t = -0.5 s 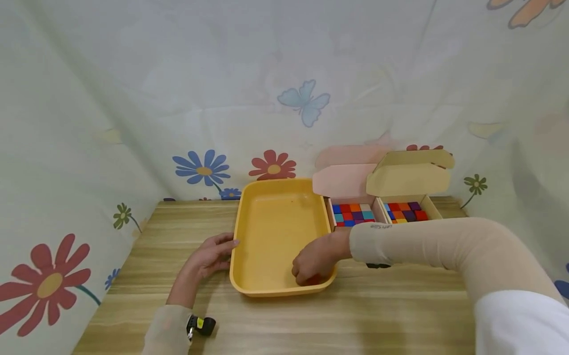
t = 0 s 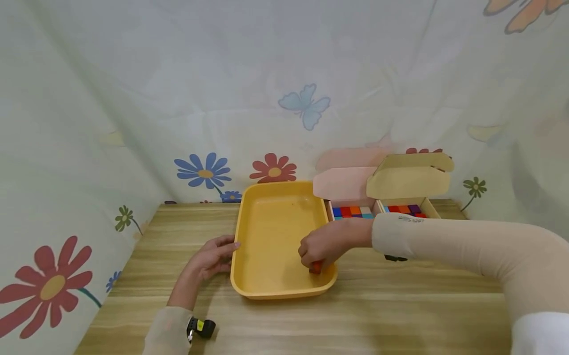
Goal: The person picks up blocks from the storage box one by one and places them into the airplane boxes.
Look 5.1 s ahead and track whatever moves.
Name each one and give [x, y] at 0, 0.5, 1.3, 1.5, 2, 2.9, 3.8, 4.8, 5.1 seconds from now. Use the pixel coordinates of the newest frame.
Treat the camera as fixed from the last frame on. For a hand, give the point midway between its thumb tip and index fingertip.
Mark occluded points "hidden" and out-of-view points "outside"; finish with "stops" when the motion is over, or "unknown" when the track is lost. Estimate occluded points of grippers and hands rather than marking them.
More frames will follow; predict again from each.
red cube block: [316, 267] [351, 239] [413, 208] [414, 208] [414, 219] hidden hidden [410, 216] [410, 216]
right hand: [311, 266] [343, 237] [402, 214] [404, 214] [405, 222] [400, 223] [370, 199] [297, 257] [305, 275]

